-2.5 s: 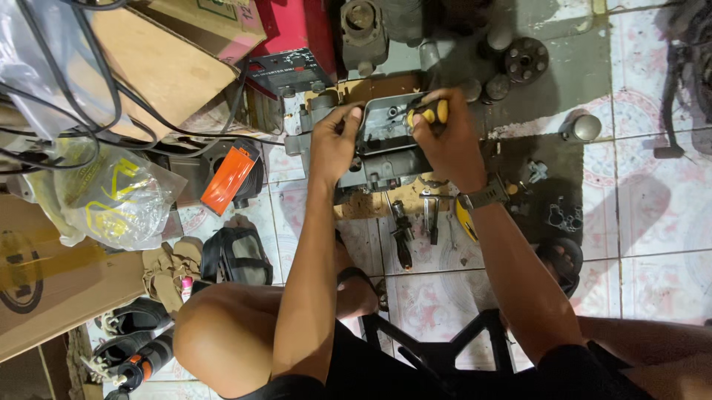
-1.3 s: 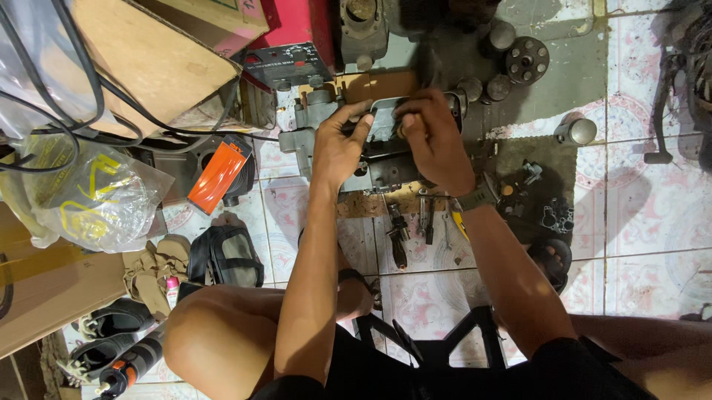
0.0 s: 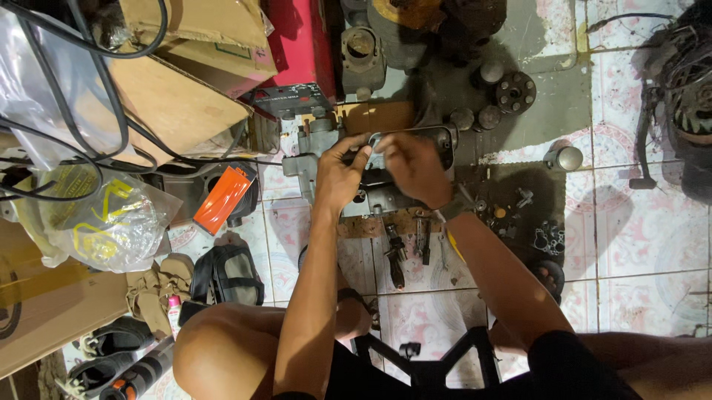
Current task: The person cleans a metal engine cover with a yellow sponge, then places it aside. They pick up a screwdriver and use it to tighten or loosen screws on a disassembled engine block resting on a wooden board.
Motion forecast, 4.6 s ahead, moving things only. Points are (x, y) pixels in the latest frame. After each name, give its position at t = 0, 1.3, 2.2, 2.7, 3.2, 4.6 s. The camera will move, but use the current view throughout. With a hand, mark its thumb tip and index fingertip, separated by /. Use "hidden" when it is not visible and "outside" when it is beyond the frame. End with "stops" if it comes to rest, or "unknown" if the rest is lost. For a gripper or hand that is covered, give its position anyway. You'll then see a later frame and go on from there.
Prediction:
right hand: (390, 147)/(376, 150) (403, 155)/(394, 143) (400, 157)/(397, 139) (403, 155)/(397, 138) (409, 157)/(401, 136) (403, 159)/(395, 142)

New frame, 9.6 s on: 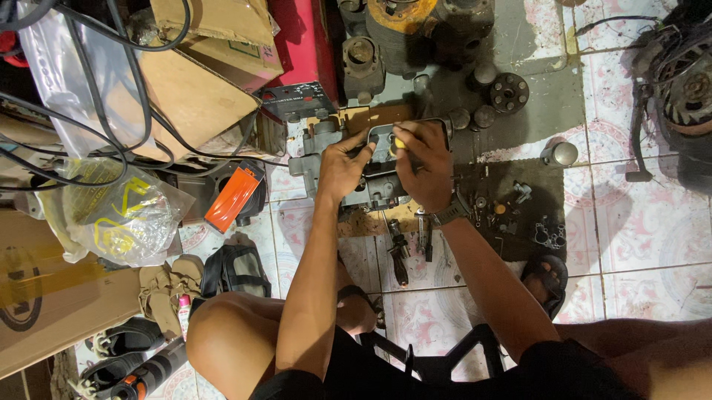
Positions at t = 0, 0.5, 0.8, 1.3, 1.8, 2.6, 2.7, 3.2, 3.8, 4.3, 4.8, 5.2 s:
gray metal engine cover: (392, 147) (393, 147) (392, 147) (393, 147) (392, 147) (392, 147) (392, 147) (392, 146) (396, 146) (409, 129) (466, 191) (479, 212)
yellow and black screwdriver: (398, 142) (400, 142) (399, 145) (401, 148) (400, 145) (400, 142) (399, 145) (401, 139) (400, 136) (420, 129) (663, 215) (544, 257)
left hand: (373, 144)/(370, 128) (372, 143)/(371, 127) (374, 144)/(371, 129) (373, 143)/(370, 128) (373, 143)/(370, 127) (372, 143)/(369, 127) (372, 144)/(370, 128) (372, 143)/(370, 127) (374, 139)/(374, 120) (373, 124)/(376, 102) (402, 189)/(405, 161) (419, 229)/(417, 198)
right hand: (400, 145)/(393, 127) (404, 147)/(394, 131) (404, 145)/(395, 127) (398, 147)/(391, 135) (397, 148)/(391, 129) (404, 145)/(397, 125) (399, 148)/(391, 131) (399, 147)/(399, 122) (394, 148)/(396, 120) (409, 145)/(419, 99) (656, 230)/(688, 196) (531, 262)/(545, 250)

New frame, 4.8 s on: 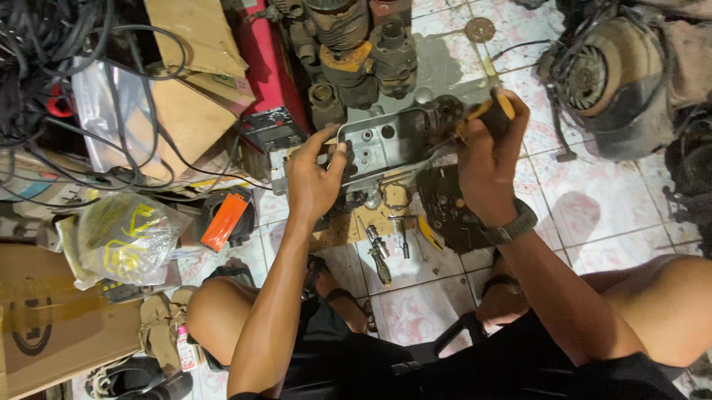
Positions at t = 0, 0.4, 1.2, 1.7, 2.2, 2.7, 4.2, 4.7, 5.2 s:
gray metal engine cover: (385, 143) (397, 158) (420, 169) (420, 170) (416, 169) (469, 153) (511, 197) (515, 198) (525, 183)
yellow and black screwdriver: (485, 113) (458, 190) (448, 194) (450, 194) (446, 198) (517, 158) (543, 186) (544, 184) (558, 170)
small metal screw: hidden hidden hidden hidden hidden (421, 171) (468, 179) hidden hidden
left hand: (340, 148)/(338, 127) (359, 179)/(353, 155) (387, 190)/(400, 183) (393, 195)/(402, 186) (405, 202)/(405, 195) (436, 178)/(432, 168) (477, 184)/(478, 181) (489, 179)/(485, 179) (463, 192)/(463, 188)
right hand: (485, 124)/(493, 98) (449, 195)/(459, 186) (429, 183)/(432, 183) (426, 186)/(434, 184) (420, 195)/(431, 190) (494, 158)/(489, 163) (532, 188)/(538, 186) (534, 183)/(540, 183) (547, 172)/(558, 166)

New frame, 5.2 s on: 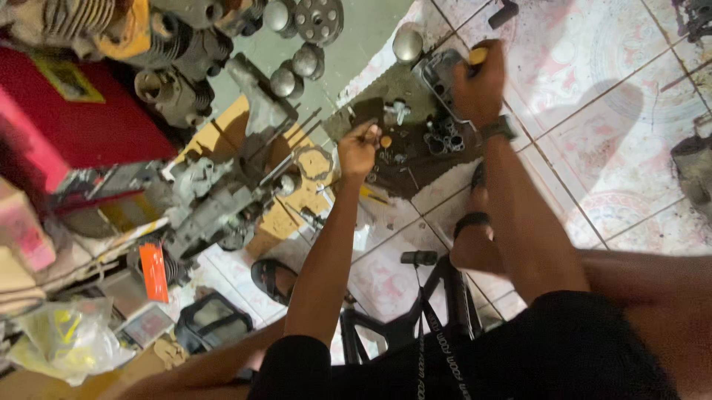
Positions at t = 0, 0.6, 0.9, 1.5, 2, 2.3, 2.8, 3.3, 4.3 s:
yellow and black screwdriver: (476, 58) (403, 138) (369, 174) (307, 242) (299, 251) (303, 248) (280, 245) (273, 257) (273, 244)
small brown rag: hidden (361, 203) (338, 212) (307, 199) (301, 202) (304, 202) (337, 294) stops
left hand: (375, 130)/(376, 120) (354, 232)/(361, 232) (312, 246)/(325, 243) (283, 248)/(290, 240) (276, 255)/(275, 243) (273, 250)/(278, 242) (248, 257)/(250, 246) (247, 257)/(252, 249) (248, 250)/(257, 247)
right hand: (464, 64)/(473, 52) (394, 210)/(389, 190) (392, 209)/(388, 188) (297, 253)/(294, 235) (286, 256)/(289, 246) (294, 253)/(298, 244) (276, 248)/(275, 238) (266, 264)/(265, 253) (272, 249)/(274, 245)

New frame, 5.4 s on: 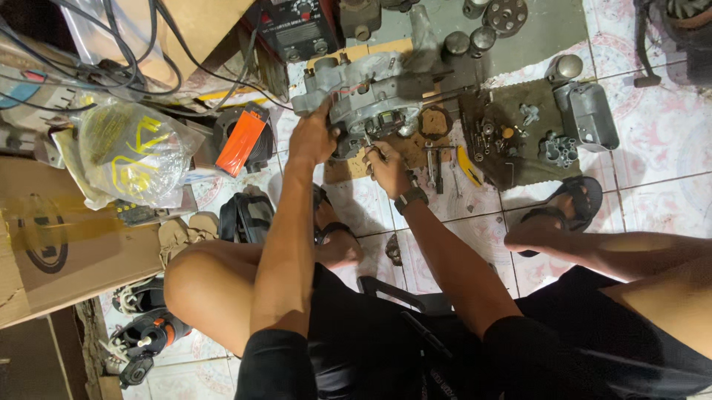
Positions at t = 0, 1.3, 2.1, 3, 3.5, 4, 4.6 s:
left hand: (337, 130)/(331, 98) (338, 123)/(332, 102) (338, 126)/(331, 106) (326, 140)/(311, 122) (363, 131)/(363, 135) stops
right hand: (369, 148)/(366, 149) (366, 140)/(361, 142) (359, 139)/(357, 150) (376, 151)/(368, 157) (373, 148)/(368, 160) stops

